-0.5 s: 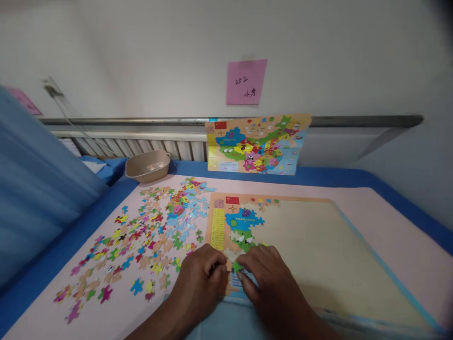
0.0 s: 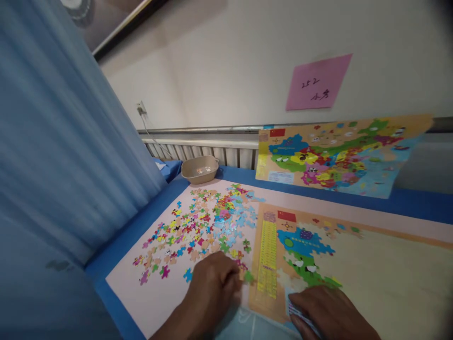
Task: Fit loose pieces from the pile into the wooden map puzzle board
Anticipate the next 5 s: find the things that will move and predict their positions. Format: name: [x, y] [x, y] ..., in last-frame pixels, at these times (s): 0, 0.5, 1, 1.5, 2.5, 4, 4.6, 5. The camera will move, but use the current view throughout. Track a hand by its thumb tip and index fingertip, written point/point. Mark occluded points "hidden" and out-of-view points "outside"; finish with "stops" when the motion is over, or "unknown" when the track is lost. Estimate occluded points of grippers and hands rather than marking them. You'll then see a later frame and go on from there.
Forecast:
green puzzle piece: [248, 278] [224, 270] [224, 280] stops
green and tan puzzle piece: hidden [224, 246] [224, 246] [224, 247] [284, 285] [294, 297] [290, 303] [289, 302]
left hand: [227, 277]/[236, 284] [206, 270]/[213, 278] [209, 272]/[214, 282] [216, 240]/[224, 239] [282, 279]/[274, 279] [300, 299]/[285, 289] [298, 302]/[278, 292] [298, 294]/[279, 286]

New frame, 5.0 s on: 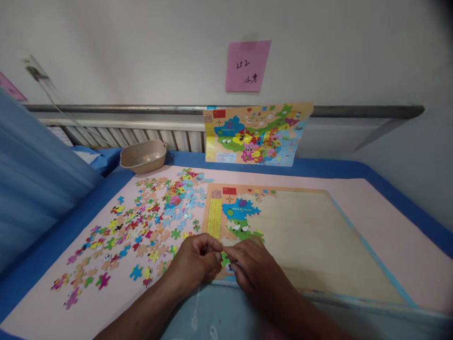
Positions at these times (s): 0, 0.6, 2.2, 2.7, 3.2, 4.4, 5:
green and tan puzzle piece: [226, 261] [207, 248] [158, 268] [158, 268] [158, 268] hidden hidden
tan puzzle piece: hidden hidden hidden [80, 275] [86, 260] [231, 245] [230, 250]
left hand: [230, 252]/[220, 251] [204, 242]/[203, 242] [107, 270]/[118, 272] [72, 267]/[80, 277] [94, 253]/[97, 259] [232, 235]/[233, 237] [228, 243]/[224, 247]

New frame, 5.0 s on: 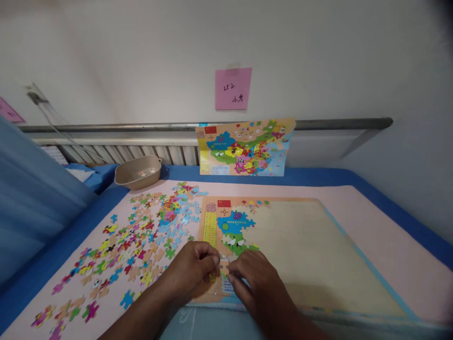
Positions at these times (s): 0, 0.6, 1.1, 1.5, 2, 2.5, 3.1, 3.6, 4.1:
tan puzzle piece: [224, 267] [224, 267] [223, 268] [226, 262] [227, 259] [226, 261] [221, 251] [222, 234] [226, 238]
left hand: [222, 260]/[219, 264] [222, 261]/[220, 262] [220, 264]/[219, 262] [221, 257]/[216, 254] [221, 266]/[221, 257] [212, 262]/[220, 267] [208, 251]/[214, 257] [211, 233]/[217, 236] [213, 235]/[219, 238]
right hand: [233, 273]/[232, 278] [232, 272]/[231, 278] [231, 270]/[228, 275] [235, 269]/[234, 272] [239, 262]/[236, 269] [239, 261]/[236, 267] [243, 255]/[239, 259] [235, 266]/[234, 275] [233, 268]/[233, 278]

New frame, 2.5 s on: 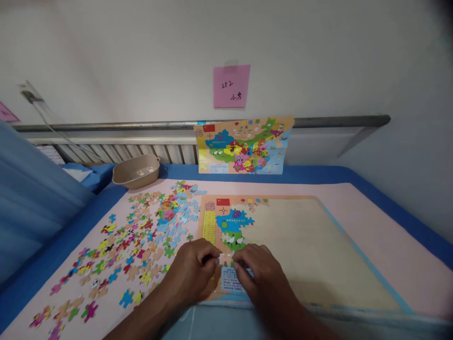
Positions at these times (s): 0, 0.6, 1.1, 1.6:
tan puzzle piece: [225, 259] [220, 250] [222, 233] [225, 236]
left hand: [211, 260]/[219, 265] [207, 249]/[213, 256] [210, 231]/[216, 234] [212, 234]/[218, 237]
right hand: [238, 259]/[235, 265] [242, 253]/[238, 257] [235, 264]/[233, 273] [232, 266]/[232, 276]

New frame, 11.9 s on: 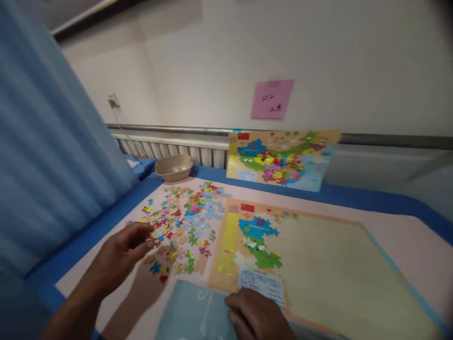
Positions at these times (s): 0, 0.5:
tan puzzle piece with green edge: [154, 240] [243, 269]
left hand: [157, 242]/[155, 240] [248, 268]/[237, 265]
right hand: [234, 311]/[226, 310] [246, 281]/[245, 277]

